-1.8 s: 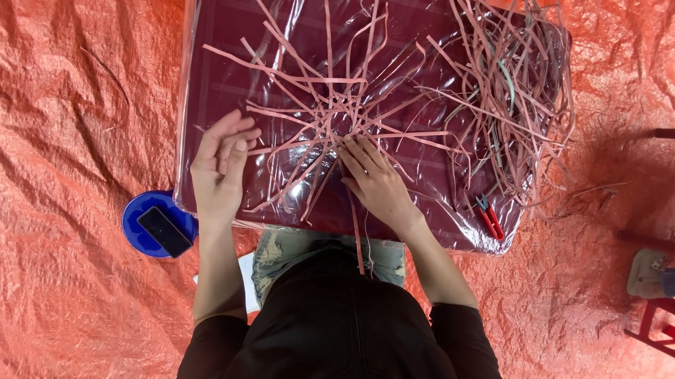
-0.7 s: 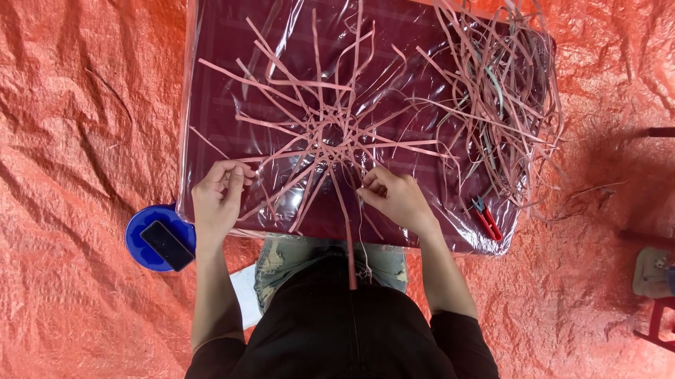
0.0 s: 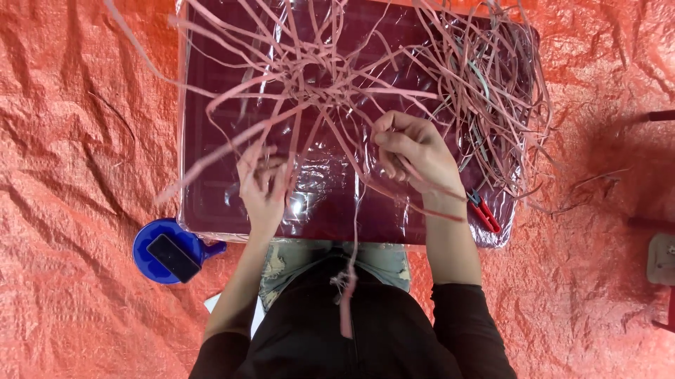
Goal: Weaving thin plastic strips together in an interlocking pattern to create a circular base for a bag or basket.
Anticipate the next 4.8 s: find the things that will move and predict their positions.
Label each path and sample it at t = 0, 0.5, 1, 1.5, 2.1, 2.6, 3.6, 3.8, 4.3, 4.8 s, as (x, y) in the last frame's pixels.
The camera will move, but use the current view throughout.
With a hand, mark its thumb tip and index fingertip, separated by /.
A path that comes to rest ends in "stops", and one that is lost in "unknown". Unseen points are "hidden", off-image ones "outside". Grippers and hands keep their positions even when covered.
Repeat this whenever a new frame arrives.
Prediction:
woven pink strip base: (315, 76) (311, 112) (315, 139) (330, 163) (323, 159) (317, 157) (324, 157) (315, 156) (318, 163) (321, 164)
left hand: (284, 164)/(264, 142) (302, 139)/(290, 120) (282, 150)/(269, 154) (312, 164)/(295, 178) (308, 157)/(289, 173) (298, 159)/(286, 169) (338, 214)/(334, 208) (318, 185)/(323, 181) (316, 171)/(311, 157) (323, 169)/(330, 172)
right hand: (378, 137)/(375, 138) (375, 157)/(377, 168) (544, 226)/(560, 224) (363, 180)/(360, 169) (346, 159)/(347, 154) (341, 146)/(340, 144) (355, 151)/(349, 155) (347, 162)/(342, 164) (336, 169)/(324, 171) (334, 164)/(328, 169)

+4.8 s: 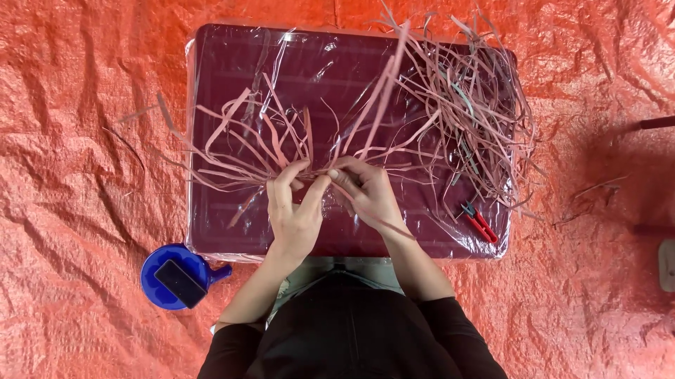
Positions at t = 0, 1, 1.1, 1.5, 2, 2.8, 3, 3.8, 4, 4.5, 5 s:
woven pink strip base: (319, 174) (326, 183) (326, 180) (323, 167) (320, 163) (322, 164) (316, 165) (309, 159) (300, 167) (312, 177) (312, 177)
left hand: (319, 176)/(326, 179) (337, 182)/(301, 172) (337, 176)/(300, 166) (322, 163)/(319, 162) (305, 149)/(307, 143) (310, 158)/(326, 132) (314, 160)/(312, 115) (302, 153)/(299, 150) (286, 153)/(287, 150) (306, 155)/(308, 154) (309, 152)/(312, 154)
right hand: (330, 172)/(324, 176) (340, 174)/(333, 181) (338, 174)/(331, 176) (329, 162)/(322, 166) (324, 152)/(314, 152) (330, 160)/(322, 163) (330, 165)/(325, 172) (384, 182)/(383, 171) (482, 140)/(489, 132) (457, 132)/(462, 123) (458, 142)/(462, 134)

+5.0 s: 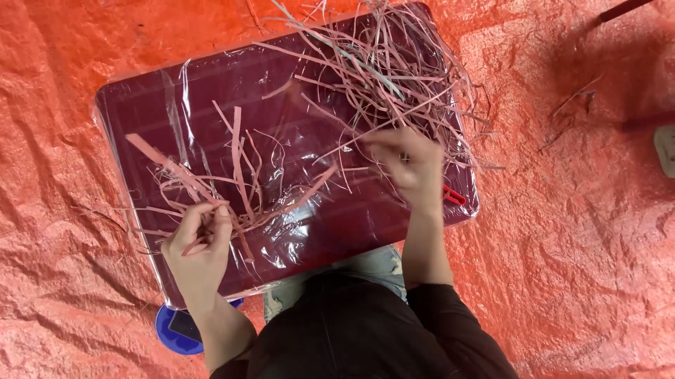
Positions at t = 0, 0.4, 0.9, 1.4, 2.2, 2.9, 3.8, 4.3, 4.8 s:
woven pink strip base: (238, 223) (241, 220) (256, 218) (255, 182) stops
single pink plastic strip: (361, 137) (564, 78) (417, 223) (261, 320) (305, 269) (266, 291) (259, 281) (233, 285) (239, 273)
left hand: (219, 206)/(223, 207) (223, 206)/(225, 209) (235, 206)/(234, 205) (260, 201)/(259, 183) (275, 279)/(284, 218) (227, 344)/(236, 305) (261, 302)/(257, 297) (235, 293)/(233, 288) (232, 282)/(230, 282)
right hand: (364, 144)/(364, 136) (534, 109)/(537, 98) (437, 231)/(431, 232) (293, 295)/(290, 301) (345, 254)/(336, 254) (299, 270)/(288, 269) (271, 274)/(263, 281) (260, 293)/(236, 288) (245, 276)/(240, 276)

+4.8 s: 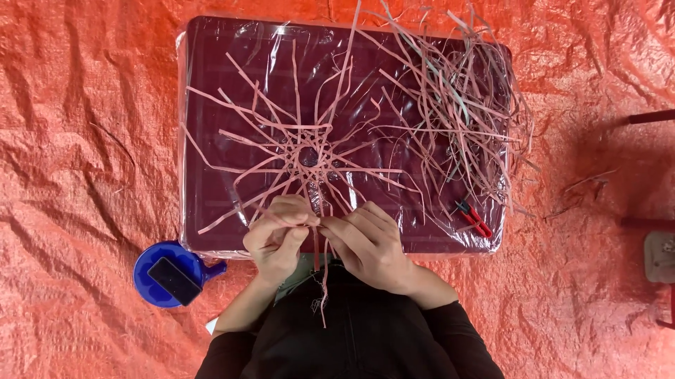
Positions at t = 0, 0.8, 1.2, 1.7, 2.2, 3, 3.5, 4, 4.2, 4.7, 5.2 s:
single pink plastic strip: (319, 221) (318, 234) (323, 214) (328, 214) (327, 209) (325, 220) (311, 221) (308, 190) (307, 196) (388, 178) (403, 190)
left hand: (306, 228)/(306, 228) (287, 244)/(296, 253) (276, 218)/(282, 212) (283, 211)/(291, 210) (314, 211)/(322, 206) (319, 209)/(329, 211) (285, 200)/(297, 207) (226, 191)/(240, 191) (230, 192)/(240, 188) (300, 228)/(308, 217) (297, 209)/(315, 192)
right hand: (327, 225)/(321, 224) (345, 242)/(319, 235) (352, 214)/(331, 210) (349, 212)/(338, 212) (340, 209)/(334, 208) (332, 232)/(323, 246) (335, 241)/(334, 242) (376, 199)/(358, 203) (356, 207)/(350, 203) (400, 202)/(391, 199) (422, 207)/(418, 200)

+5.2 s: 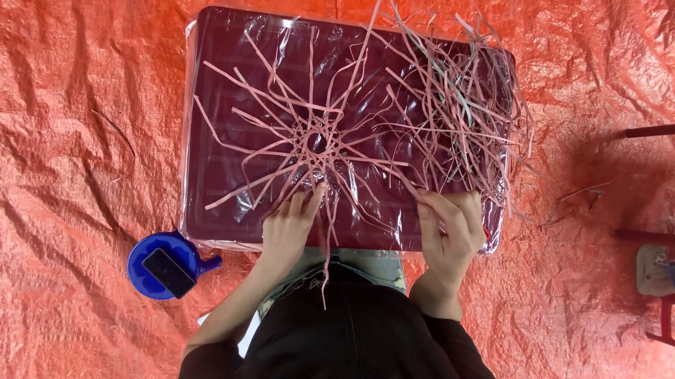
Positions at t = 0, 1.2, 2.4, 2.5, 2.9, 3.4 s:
woven pink strip base: (316, 143) (326, 221) (338, 247) (340, 248) (341, 249) (345, 252)
single pink plastic strip: (407, 185) (424, 234) (430, 217) (432, 213) (394, 267) (390, 235)
left hand: (300, 203)/(318, 187) (323, 154)/(300, 170) (351, 203)/(341, 199) (352, 201)/(340, 199) (359, 202)/(342, 206) (351, 222)/(366, 210)
right hand: (425, 203)/(422, 196) (413, 248)/(409, 250) (425, 229)/(412, 224) (428, 230)/(420, 223) (412, 267)/(403, 263) (412, 237)/(396, 238)

